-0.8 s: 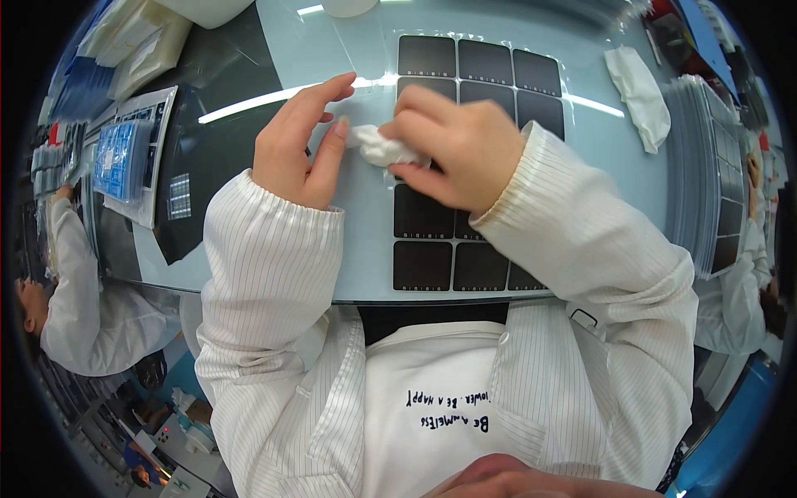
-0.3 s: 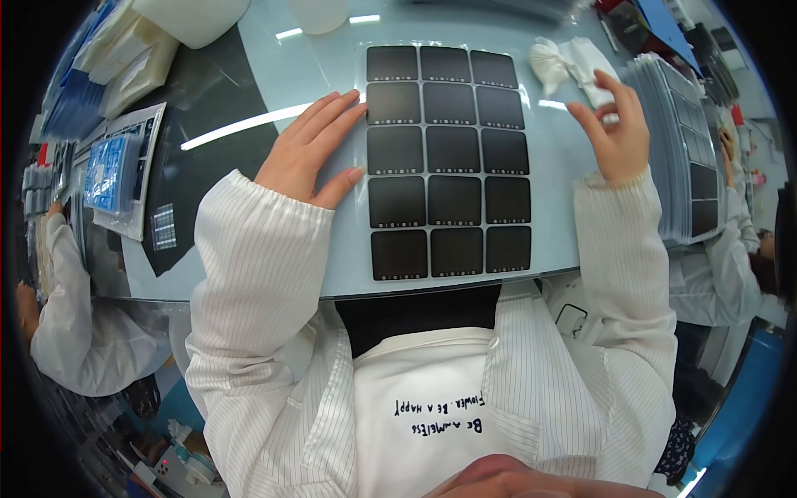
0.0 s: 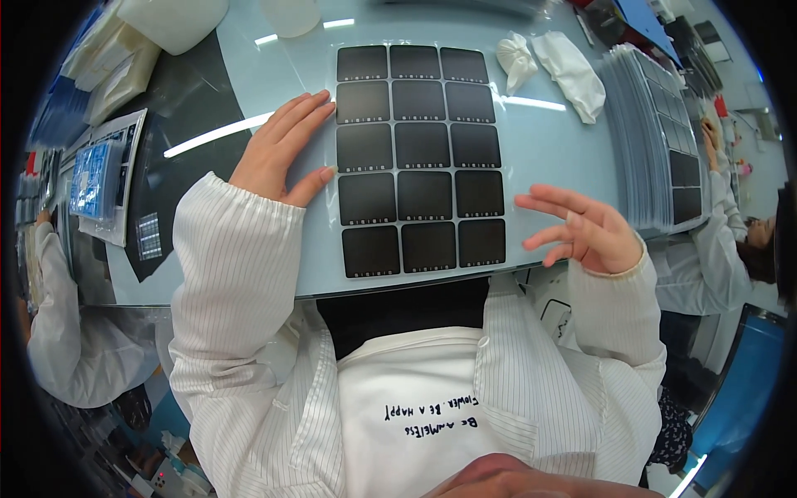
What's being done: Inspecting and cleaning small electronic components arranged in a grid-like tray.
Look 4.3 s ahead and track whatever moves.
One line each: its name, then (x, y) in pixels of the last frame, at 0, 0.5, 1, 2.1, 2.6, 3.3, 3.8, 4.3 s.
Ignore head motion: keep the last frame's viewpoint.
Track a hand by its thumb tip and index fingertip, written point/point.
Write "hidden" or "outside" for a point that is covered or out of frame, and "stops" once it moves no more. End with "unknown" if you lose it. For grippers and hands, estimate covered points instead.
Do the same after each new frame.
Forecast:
larger folded white cloth: (570, 75) (570, 75) (570, 75) (570, 75) (570, 75) (570, 75) (559, 20) hidden
clear sheet of black panels: (421, 147) (421, 147) (421, 147) (592, 106) (663, 137) (670, 126) stops
right hand: (568, 210)/(540, 182) (506, 198)/(506, 189) (520, 214)/(537, 173) (667, 198)/(690, 170) (700, 207)/(704, 193) (680, 167)/(698, 155) (549, 35)/(560, 32) outside

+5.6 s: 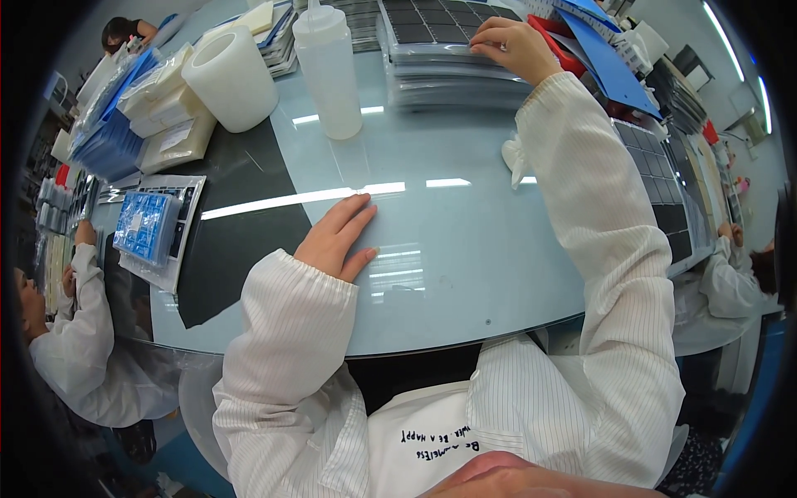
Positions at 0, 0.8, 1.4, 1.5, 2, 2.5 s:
clear sheet of black panels: (446, 22) (458, 26) (442, 261) (446, 263) (445, 271) (445, 276)
right hand: (477, 48)/(476, 43) (518, 22)/(526, 21) (517, 277)/(525, 277) (528, 264)/(525, 265) (510, 203)/(499, 197) (515, 217)/(511, 210)

